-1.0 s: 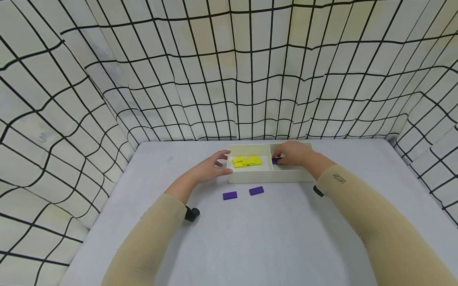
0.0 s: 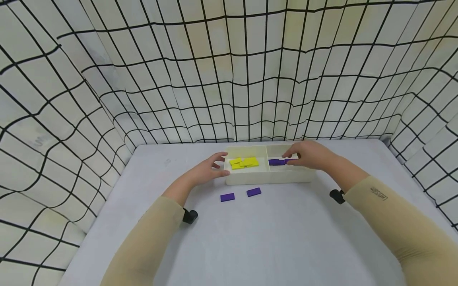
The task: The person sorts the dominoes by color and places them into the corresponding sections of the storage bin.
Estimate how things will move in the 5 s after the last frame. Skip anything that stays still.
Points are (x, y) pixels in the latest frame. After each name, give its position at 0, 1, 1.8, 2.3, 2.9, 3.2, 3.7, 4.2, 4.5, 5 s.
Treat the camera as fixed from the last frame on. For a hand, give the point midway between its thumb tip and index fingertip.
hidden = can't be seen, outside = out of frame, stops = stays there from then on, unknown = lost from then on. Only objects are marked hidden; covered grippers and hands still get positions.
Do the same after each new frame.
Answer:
purple domino: (253, 192) (253, 192) (253, 192) (253, 192) (254, 192) (254, 193) (256, 191) (265, 181) (276, 169) (289, 159)
right hand: (276, 162) (274, 182) (260, 192) (248, 194) (244, 195) (244, 194) (246, 194) (256, 183) (267, 172) (279, 160)

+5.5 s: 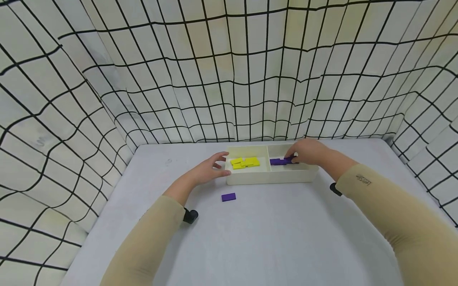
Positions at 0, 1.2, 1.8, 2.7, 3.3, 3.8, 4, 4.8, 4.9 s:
right hand: (280, 160) (278, 160) (276, 159) (275, 167) (262, 185) (242, 192) (238, 194) (222, 197) (221, 198)

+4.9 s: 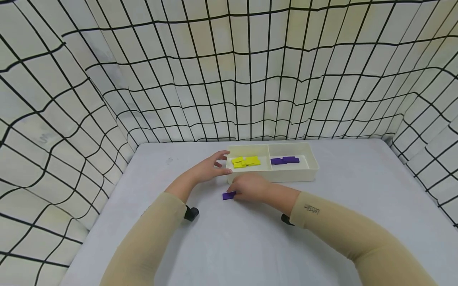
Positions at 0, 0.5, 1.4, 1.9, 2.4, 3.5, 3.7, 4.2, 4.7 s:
purple domino: (229, 195) (228, 195) (236, 193) (253, 180) (277, 163) (281, 158) stops
right hand: (222, 196) (220, 196) (227, 194) (244, 183) (268, 166) (272, 159) stops

